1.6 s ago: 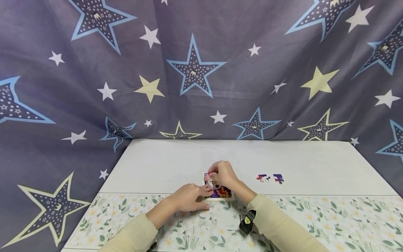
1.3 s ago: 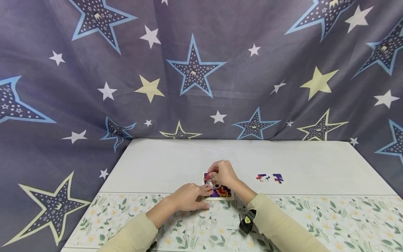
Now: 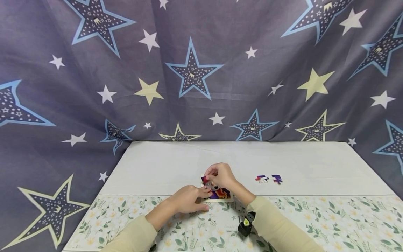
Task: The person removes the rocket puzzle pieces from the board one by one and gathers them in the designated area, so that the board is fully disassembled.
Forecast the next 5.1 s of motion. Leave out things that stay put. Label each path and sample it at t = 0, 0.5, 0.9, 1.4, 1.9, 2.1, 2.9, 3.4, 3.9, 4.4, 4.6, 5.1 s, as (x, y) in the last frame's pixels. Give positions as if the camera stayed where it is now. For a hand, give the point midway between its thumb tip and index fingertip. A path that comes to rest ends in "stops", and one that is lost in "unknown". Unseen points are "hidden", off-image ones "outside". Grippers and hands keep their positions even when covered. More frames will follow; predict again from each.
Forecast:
red and purple corner puzzle piece: (206, 179) (206, 179) (206, 179) (206, 178) (209, 178) (211, 179) (222, 180) (230, 180) (237, 175) (243, 174) (243, 176) (245, 178)
right hand: (202, 176) (202, 176) (202, 176) (203, 175) (206, 176) (208, 176) (220, 177) (227, 177) (235, 172) (240, 171) (241, 173) (243, 174)

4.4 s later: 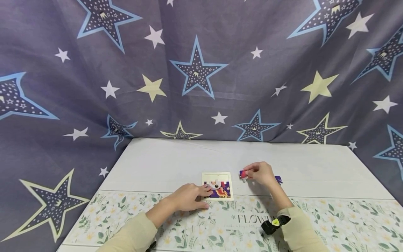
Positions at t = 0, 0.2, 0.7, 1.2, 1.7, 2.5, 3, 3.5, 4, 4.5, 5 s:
right hand: (241, 171) (242, 173) (244, 174) (242, 173) (230, 176) (220, 185) (221, 185) (221, 185) (223, 185) (222, 185) (220, 182)

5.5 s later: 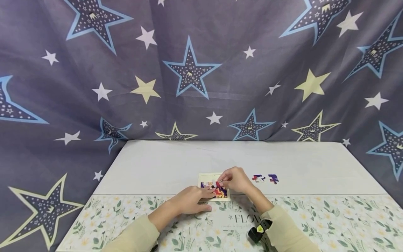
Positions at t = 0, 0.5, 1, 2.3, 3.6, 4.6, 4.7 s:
red and purple edge puzzle piece: (220, 185) (220, 185) (220, 185) (242, 186) (275, 190) stops
right hand: (216, 182) (216, 182) (217, 182) (240, 181) (274, 187) stops

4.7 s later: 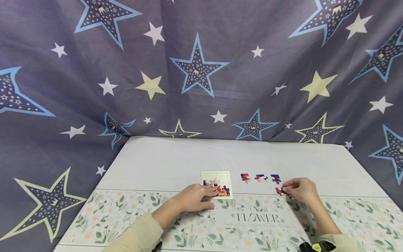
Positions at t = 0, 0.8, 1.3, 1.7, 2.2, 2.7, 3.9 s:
right hand: (280, 188) (254, 179) (232, 177) (221, 179) (217, 185) stops

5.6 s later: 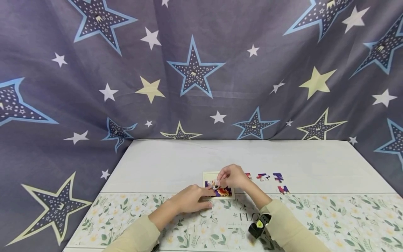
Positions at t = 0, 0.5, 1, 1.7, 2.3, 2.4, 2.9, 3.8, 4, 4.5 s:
white puzzle piece with dark porthole: (216, 184) (216, 185) (215, 184) (223, 182) (236, 184) (239, 184) (249, 185) (265, 190) stops
right hand: (215, 181) (213, 182) (212, 179) (220, 180) (233, 180) (237, 180) (247, 182) (263, 188) stops

